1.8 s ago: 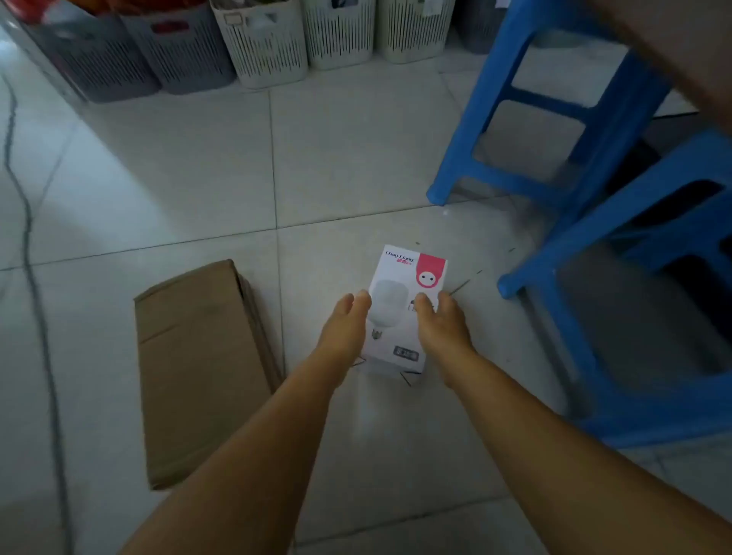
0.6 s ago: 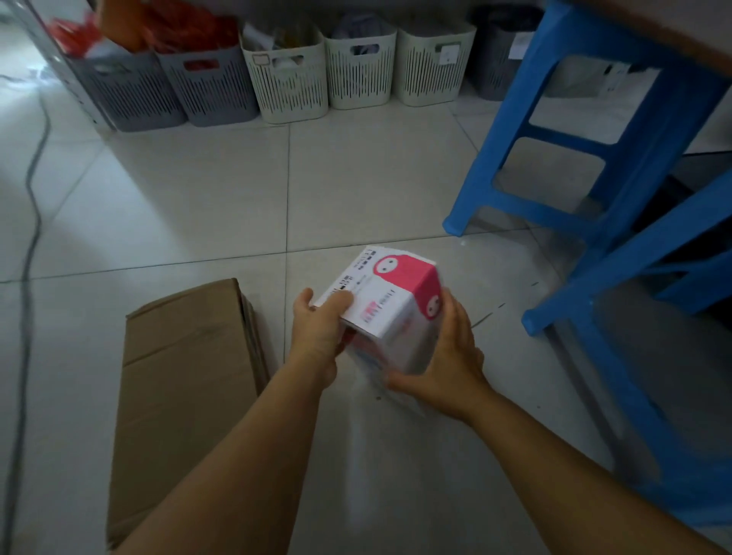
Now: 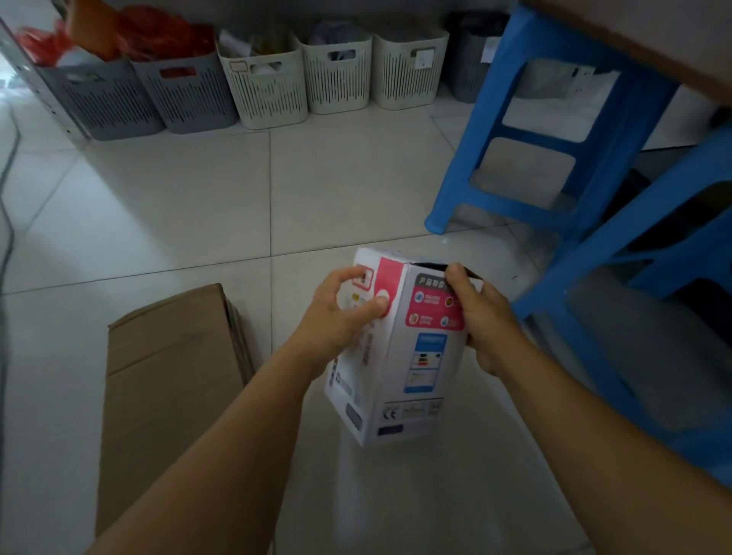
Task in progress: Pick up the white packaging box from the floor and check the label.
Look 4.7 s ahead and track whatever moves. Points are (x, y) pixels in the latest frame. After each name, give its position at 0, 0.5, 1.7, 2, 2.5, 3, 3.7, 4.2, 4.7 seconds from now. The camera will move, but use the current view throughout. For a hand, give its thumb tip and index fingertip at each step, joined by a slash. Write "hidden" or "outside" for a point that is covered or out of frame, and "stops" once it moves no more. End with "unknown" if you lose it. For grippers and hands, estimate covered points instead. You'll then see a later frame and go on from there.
white and pink packaging box: (395, 343) (381, 339) (378, 262) (361, 256) (365, 254) (363, 256) (361, 261) (360, 255) (402, 116)
left hand: (387, 297)/(369, 267) (371, 280)/(343, 275) (363, 271)/(339, 258) (338, 271)/(325, 256) (338, 269)/(324, 253) (338, 272)/(325, 255) (334, 273)/(321, 260) (325, 253)/(347, 261) (355, 121)/(325, 160)
right hand: (447, 265)/(442, 283) (387, 295)/(418, 269) (384, 276)/(424, 213) (349, 323)/(362, 247) (347, 330)/(356, 266) (351, 327)/(362, 268) (369, 312)/(393, 253) (415, 251)/(393, 248) (511, 92)/(468, 133)

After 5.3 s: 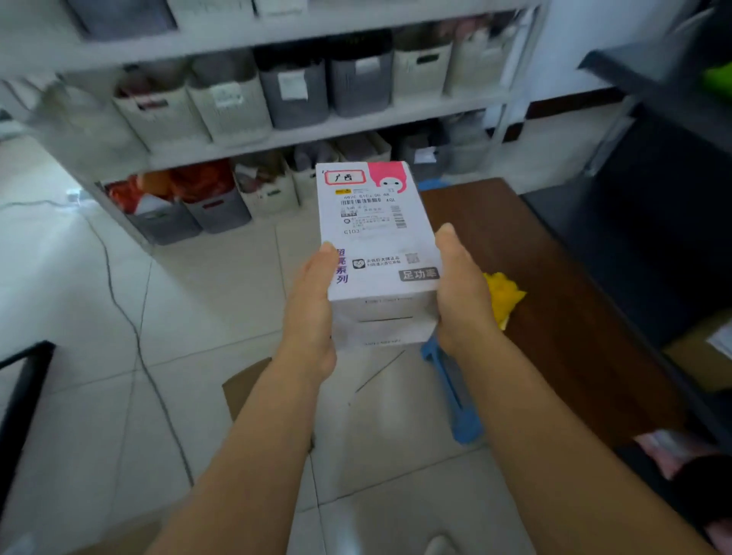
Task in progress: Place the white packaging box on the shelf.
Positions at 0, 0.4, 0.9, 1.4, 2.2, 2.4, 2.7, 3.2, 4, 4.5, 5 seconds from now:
white and pink packaging box: (379, 252) (634, 153) hidden hidden hidden hidden hidden hidden hidden hidden hidden
left hand: (336, 247)/(351, 245) (643, 96)/(554, 132) unknown
right hand: (435, 227)/(411, 237) outside/(700, 141) unknown

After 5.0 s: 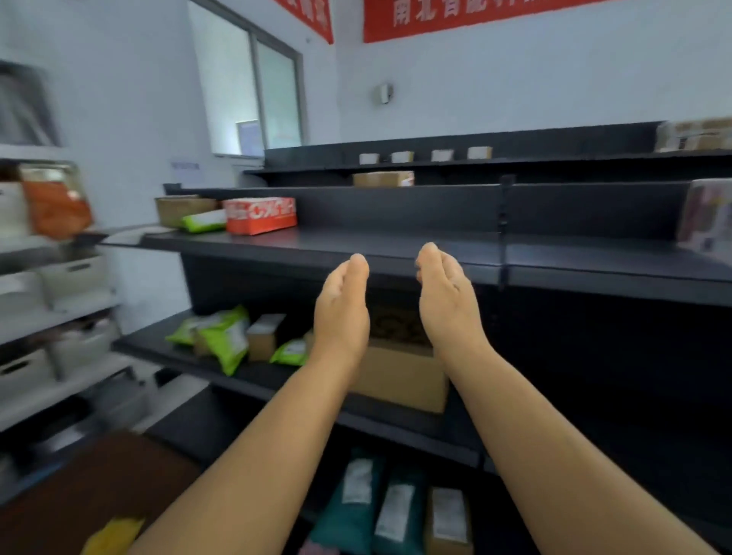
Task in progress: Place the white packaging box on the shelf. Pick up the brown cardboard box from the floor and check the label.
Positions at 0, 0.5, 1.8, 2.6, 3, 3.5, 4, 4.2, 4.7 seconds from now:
left hand: (356, 254)/(359, 256) outside/(13, 422) unknown
right hand: (427, 248)/(410, 254) (93, 383)/(81, 414) outside outside outside outside outside outside outside

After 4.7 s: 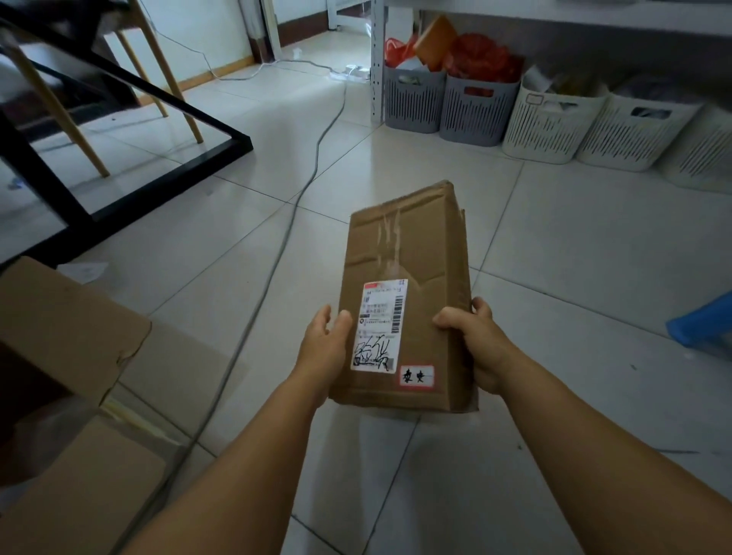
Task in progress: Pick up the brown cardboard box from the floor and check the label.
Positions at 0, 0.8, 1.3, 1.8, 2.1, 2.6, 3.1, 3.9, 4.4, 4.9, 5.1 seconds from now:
brown cardboard box: (404, 300) (385, 277) (368, 227) (376, 217) (369, 216) (361, 214) (363, 218) (318, 111) hidden hidden hidden
left hand: (344, 309)/(331, 303) (342, 293)/(335, 283) (344, 261)/(329, 244) (350, 255)/(330, 234) (341, 257)/(328, 238) (338, 255)/(327, 237) (331, 253)/(319, 244) (278, 246)/(263, 242) unknown
right hand: (426, 319)/(454, 300) (446, 306)/(437, 274) (380, 281)/(394, 208) (383, 302)/(386, 244) (376, 317)/(374, 267) (381, 311)/(379, 271) (448, 237)/(465, 197) (443, 234)/(419, 226) outside unknown

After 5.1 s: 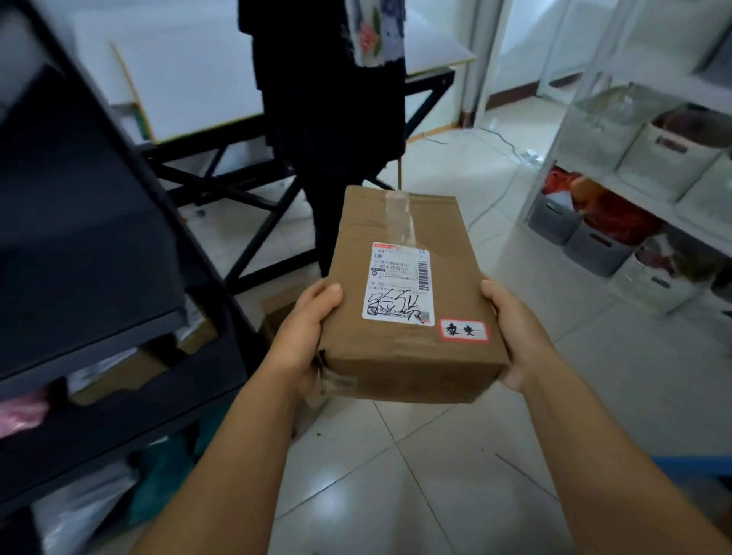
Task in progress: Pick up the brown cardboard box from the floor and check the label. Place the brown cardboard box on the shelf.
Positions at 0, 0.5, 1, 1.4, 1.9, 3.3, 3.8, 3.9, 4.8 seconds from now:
brown cardboard box: (409, 295) (206, 372) outside hidden hidden hidden hidden hidden hidden
left hand: (341, 290)/(347, 282) (35, 384)/(93, 348) outside unknown
right hand: (480, 285)/(457, 276) (309, 321)/(275, 327) outside unknown

